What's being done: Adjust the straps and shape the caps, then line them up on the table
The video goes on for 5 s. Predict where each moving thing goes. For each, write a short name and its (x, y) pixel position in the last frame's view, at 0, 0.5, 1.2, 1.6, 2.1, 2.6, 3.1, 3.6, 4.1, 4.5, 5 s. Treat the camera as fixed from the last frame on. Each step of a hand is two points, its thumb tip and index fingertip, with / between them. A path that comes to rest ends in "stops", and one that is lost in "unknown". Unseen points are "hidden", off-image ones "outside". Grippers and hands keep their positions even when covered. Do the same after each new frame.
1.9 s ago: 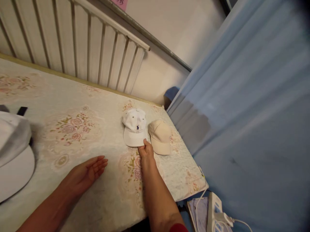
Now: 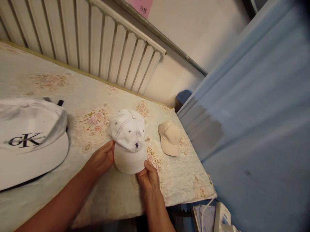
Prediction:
white cap with small polo logo: (129, 140) (127, 153) (127, 166) (128, 167) (129, 170) (129, 170) (125, 164) (122, 161) (127, 161) (131, 158) (129, 153)
left hand: (117, 143)/(123, 139) (120, 148)/(125, 143) (119, 153)/(123, 143) (120, 153)/(123, 144) (122, 155)/(126, 147) (122, 156)/(126, 146) (119, 152)/(122, 142) (117, 146)/(120, 138) (118, 147)/(122, 140) (120, 147)/(123, 142) (127, 152)/(131, 144)
right hand: (145, 160)/(146, 154) (147, 158)/(146, 155) (145, 157)/(146, 150) (147, 155)/(148, 150) (151, 155)/(150, 151) (152, 154)/(148, 150) (145, 156)/(143, 155) (133, 184)/(133, 170) (138, 184)/(137, 169) (155, 173)/(146, 165) (136, 180)/(138, 160)

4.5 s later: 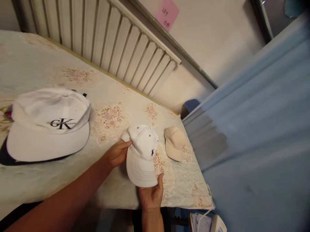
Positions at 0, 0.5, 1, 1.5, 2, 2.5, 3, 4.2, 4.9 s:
white cap with small polo logo: (142, 153) (144, 148) (158, 162) (165, 178) (170, 201) (175, 199) (170, 200) (157, 193) (160, 197)
left hand: (135, 142)/(137, 138) (144, 146)/(147, 140) (170, 171)/(169, 171) (161, 176)/(166, 166) (178, 207)/(176, 193) (169, 199)/(170, 189) (153, 192)/(159, 182) (134, 179)/(144, 161) (139, 186)/(149, 167)
right hand: (162, 171)/(154, 163) (150, 172)/(150, 156) (172, 183)/(161, 166) (180, 203)/(171, 187) (189, 218)/(175, 184) (189, 208)/(181, 191) (181, 209)/(170, 184) (193, 203)/(188, 194) (189, 212)/(185, 194)

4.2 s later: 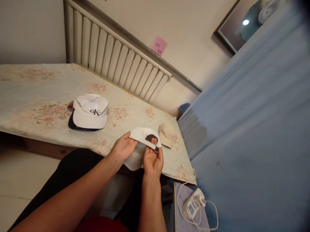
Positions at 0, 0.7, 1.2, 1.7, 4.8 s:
white cap with small polo logo: (142, 140) (143, 140) (142, 139) (142, 138) (120, 154)
left hand: (131, 131)/(136, 127) (133, 134)/(139, 131) (136, 137)/(139, 132) (128, 130)/(133, 126) unknown
right hand: (160, 146)/(157, 141) (154, 143)/(155, 139) (155, 143)/(155, 137) (158, 146)/(159, 139) (137, 170)/(134, 167)

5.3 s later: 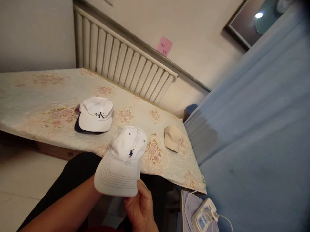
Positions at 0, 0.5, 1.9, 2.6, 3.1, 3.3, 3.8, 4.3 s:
white cap with small polo logo: (124, 160) (142, 150) (159, 124) (160, 121) (159, 124) (159, 124) (159, 126) (159, 127)
right hand: (135, 180)/(133, 174) (151, 167)/(149, 160) (159, 137)/(161, 134) (159, 130)/(160, 128) (158, 133)/(159, 132) (158, 134)/(159, 133) (158, 136)/(159, 135) (157, 137)/(159, 136)

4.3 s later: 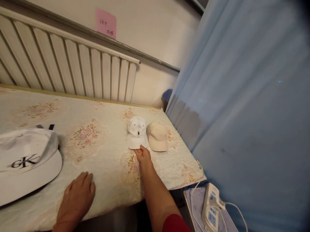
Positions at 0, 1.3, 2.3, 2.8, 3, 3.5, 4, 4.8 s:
white cap with CK logo: (27, 162) (27, 162) (27, 162) (28, 162) (29, 162) (32, 156) (64, 156) (98, 174)
left hand: (92, 183)/(91, 174) (90, 184)/(92, 176) (12, 193)/outside unknown
right hand: (140, 145)/(141, 144) (138, 155)/(138, 154) (120, 184)/(118, 175) (123, 182)/(121, 173) stops

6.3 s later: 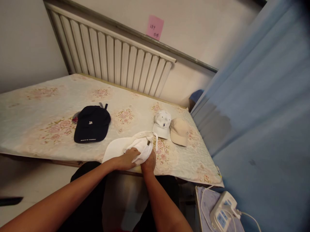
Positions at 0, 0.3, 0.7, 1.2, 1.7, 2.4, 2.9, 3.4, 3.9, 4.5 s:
white cap with CK logo: (132, 148) (132, 149) (131, 149) (131, 149) (130, 148) (128, 151) (127, 158) (126, 158) (126, 160) (125, 162)
right hand: (145, 152)/(147, 147) (145, 152)/(147, 148) (145, 152)/(147, 148) (145, 152)/(147, 147) (145, 151)/(147, 147) (146, 153)/(149, 147) (151, 171)/(148, 165) (153, 163)/(153, 160) (154, 161)/(155, 161) (148, 164)/(150, 164)

